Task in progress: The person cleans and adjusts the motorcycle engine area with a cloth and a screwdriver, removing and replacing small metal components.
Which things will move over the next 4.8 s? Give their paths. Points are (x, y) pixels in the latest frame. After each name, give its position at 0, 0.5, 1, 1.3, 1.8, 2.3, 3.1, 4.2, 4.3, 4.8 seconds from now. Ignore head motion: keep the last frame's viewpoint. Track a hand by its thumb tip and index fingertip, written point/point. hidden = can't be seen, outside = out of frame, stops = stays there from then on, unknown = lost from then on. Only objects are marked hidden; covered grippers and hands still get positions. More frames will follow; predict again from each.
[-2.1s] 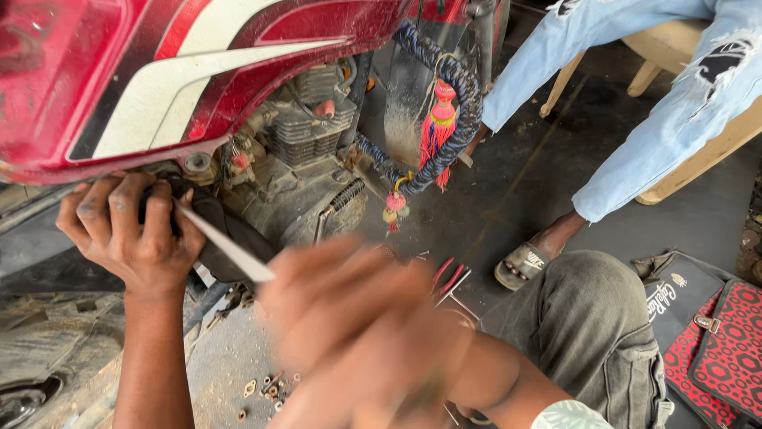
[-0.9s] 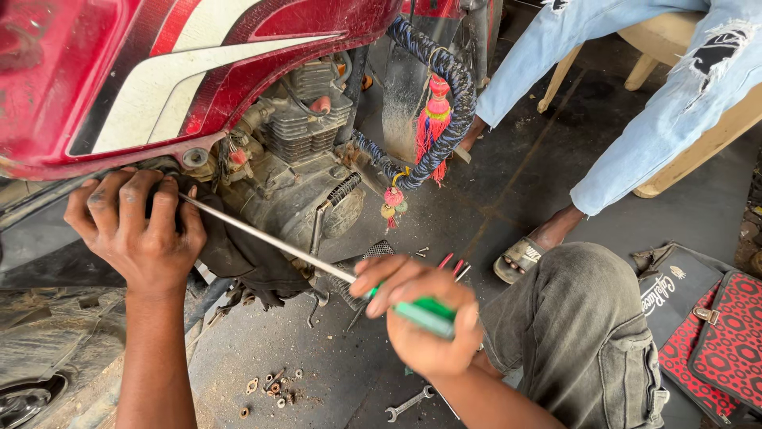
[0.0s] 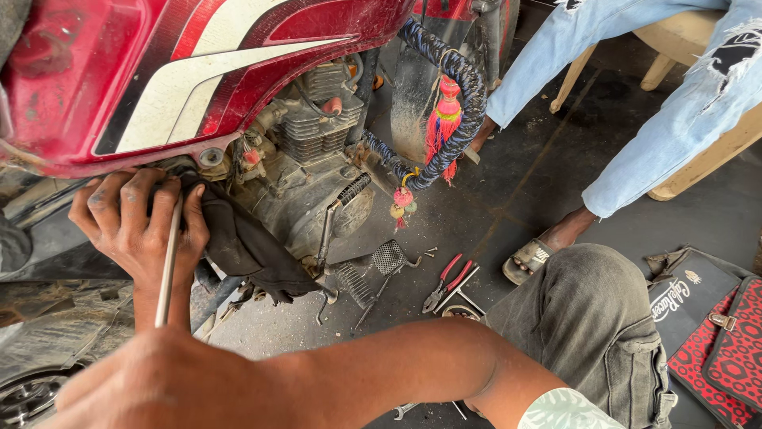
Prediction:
long green-handled screwdriver: (167, 276) (235, 338) (321, 295) (383, 183) (199, 272) (289, 373) outside (384, 398) stops
black cloth rag: (248, 244) (247, 247) (244, 263) (243, 265) (240, 263) (266, 281) (268, 280) (286, 301) (276, 301) (305, 286)
left hand: (196, 185)/(174, 187) (206, 193)/(183, 187) (202, 206)/(179, 187) (202, 205)/(180, 183) (198, 202)/(182, 181) (240, 241)/(240, 228) (237, 247)/(230, 240) (220, 261)/(220, 254) (219, 261)/(224, 254) (210, 307)/(213, 301)
right hand: outside outside (411, 385)/(365, 349) (504, 160)/(460, 161) (284, 402)/(262, 366) outside outside (327, 366)/(334, 366) (313, 347)/(317, 353) (308, 246)/(311, 247)

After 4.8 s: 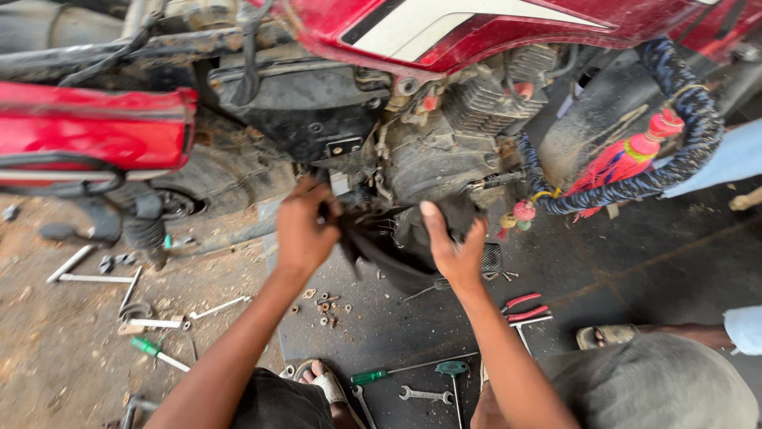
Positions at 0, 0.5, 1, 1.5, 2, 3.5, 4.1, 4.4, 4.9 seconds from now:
black cloth rag: (411, 238) (378, 162) (387, 219) (387, 215) (387, 223) (380, 223) (373, 237) (383, 223) (379, 246)
left hand: (330, 212)/(336, 208) (345, 212)/(356, 209) (356, 218)/(360, 215) (353, 215)/(362, 214) (359, 204)/(362, 198) (359, 195)/(350, 154) (371, 199)/(354, 142) (364, 187)/(367, 165) (378, 199)/(381, 188)
right hand: (432, 206)/(432, 208) (392, 160)/(387, 143) (345, 161)/(347, 194) (365, 164)/(390, 165) (361, 180)/(384, 174) (366, 189)/(383, 187) (348, 187)/(366, 187) (360, 187)/(372, 172) (360, 217)/(383, 201)

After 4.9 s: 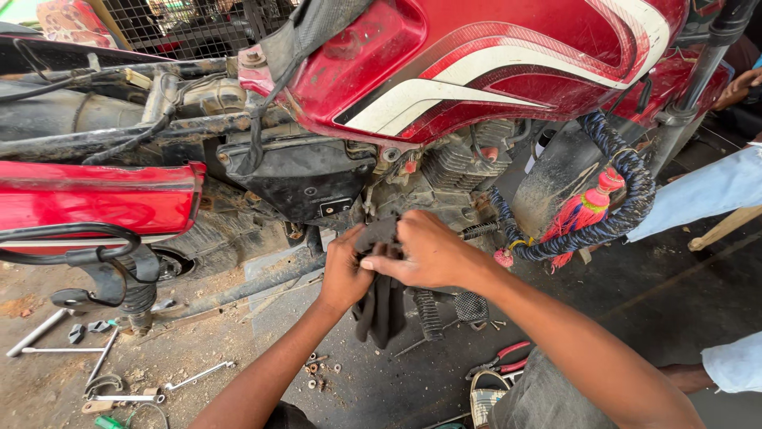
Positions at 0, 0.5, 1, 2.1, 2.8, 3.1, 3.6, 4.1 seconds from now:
black cloth rag: (381, 292) (366, 293) (378, 294) (376, 299) (382, 276) (416, 319) (433, 318) (436, 311)
left hand: (377, 248)/(380, 238) (358, 259)/(366, 241) (369, 263)/(376, 244) (374, 265)/(379, 248) (380, 242)/(381, 226) (407, 294)/(416, 268) (381, 280)/(386, 260) (409, 292)/(414, 279)
right hand: (364, 266)/(384, 251) (555, 325)/(544, 333) (457, 367)/(458, 373) (452, 371)/(449, 363) (571, 290)/(565, 250) (412, 314)/(395, 242) (409, 285)/(407, 267) (427, 291)/(422, 268)

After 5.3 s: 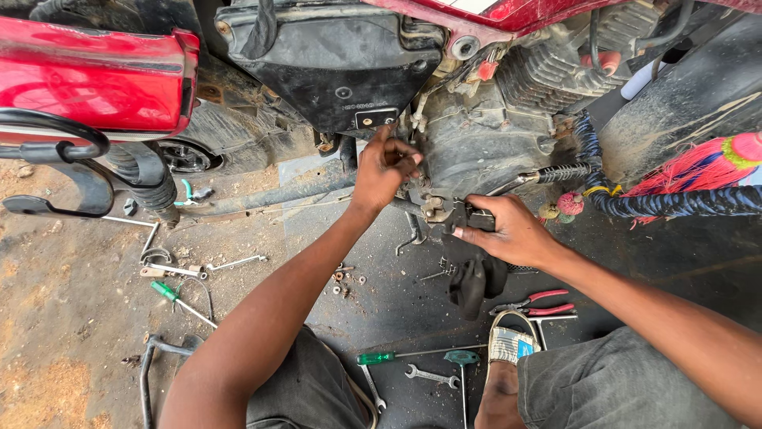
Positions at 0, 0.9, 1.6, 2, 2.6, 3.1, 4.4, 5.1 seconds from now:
black cloth rag: (474, 272) (477, 276) (464, 276) (455, 256) (450, 228) (454, 226) (556, 266) (525, 261)
grey cable with yellow and white wire ends: (417, 173) (413, 161) (415, 129) (414, 120) (456, 138) (466, 139) (490, 202) (476, 198)
left hand: (416, 158)/(398, 125) (403, 137)/(399, 144) (413, 151)/(409, 150) (427, 153)/(416, 137) (402, 188)/(420, 169) (413, 181)/(417, 165) (461, 211)/(467, 198) (411, 210)/(442, 182)
right hand: (458, 234)/(462, 210) (455, 241)/(463, 221) (440, 241)/(442, 220) (421, 205)/(437, 219) (436, 166)/(428, 161) (430, 163)/(439, 180) (554, 204)/(542, 206) (509, 220)/(506, 210)

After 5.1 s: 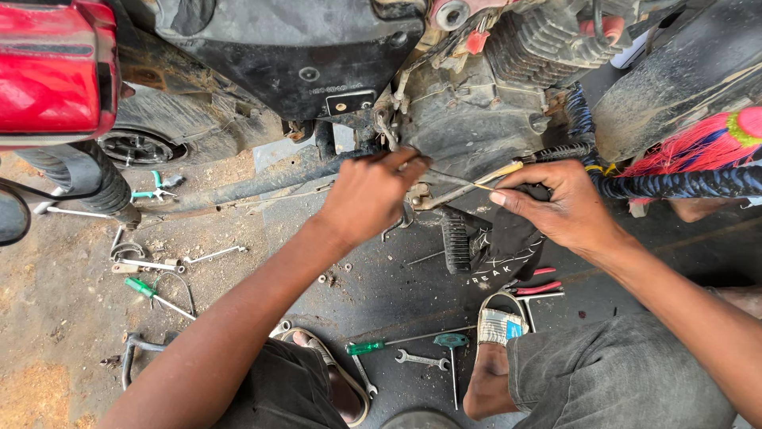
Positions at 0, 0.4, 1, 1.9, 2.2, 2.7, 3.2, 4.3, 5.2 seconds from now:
black cloth rag: (512, 244) (528, 257) (434, 221) (413, 202) (412, 199) (414, 205) (409, 201) (401, 207) (433, 238)
grey cable with yellow and white wire ends: (458, 181) (455, 196) hidden hidden hidden hidden hidden (383, 116) (387, 148)
left hand: (392, 194)/(423, 164) (401, 196)/(427, 176) (406, 220)/(405, 218) (367, 171)/(368, 164) (360, 151)/(358, 121) (362, 138)/(365, 108) (363, 136)/(367, 112) (361, 130)/(371, 105) (367, 125)/(364, 107)
right hand: (495, 202)/(492, 191) (512, 221)/(523, 203) (381, 151)/(390, 98) (373, 123)/(384, 107) (376, 122)/(386, 119) (375, 120)/(390, 136) (376, 102)/(393, 138) (368, 136)/(393, 160) (400, 185)/(425, 201)

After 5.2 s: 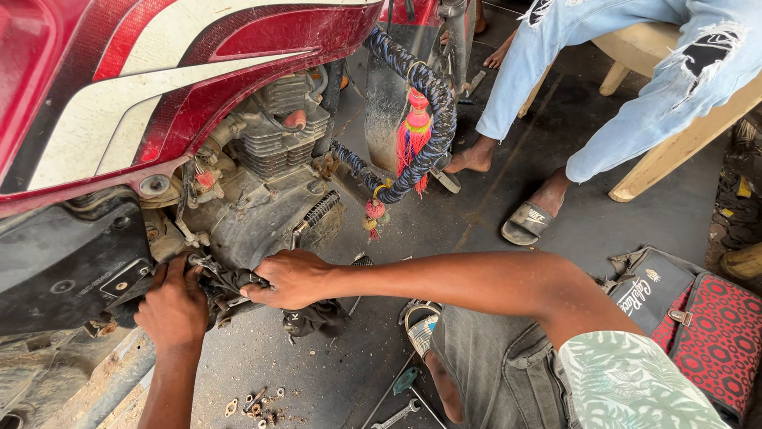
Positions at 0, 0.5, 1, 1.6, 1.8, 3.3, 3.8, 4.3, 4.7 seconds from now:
black cloth rag: (304, 312) (305, 299) (352, 307) (294, 299) (300, 306) (307, 314) (321, 322) (394, 284) (375, 243)
grey cable with yellow and white wire ends: (220, 274) (225, 274) (265, 256) (207, 254) (200, 251) (215, 256) (259, 264) (266, 249) (260, 248)
left hand: (194, 268)/(183, 257) (192, 266)/(183, 250) (204, 261)/(188, 257) (206, 259)/(190, 250) (190, 270)/(187, 249) (199, 257)/(189, 244) (204, 255)/(189, 241) (211, 277)/(185, 259) (211, 273)/(217, 285)
right hand: (246, 295)/(280, 290) (273, 293)/(296, 282) (362, 302)/(360, 284) (209, 254)/(214, 241) (202, 262)/(223, 254) (217, 254)/(229, 266) (288, 279)/(316, 275) (366, 239)/(355, 229) (347, 205)/(373, 216)

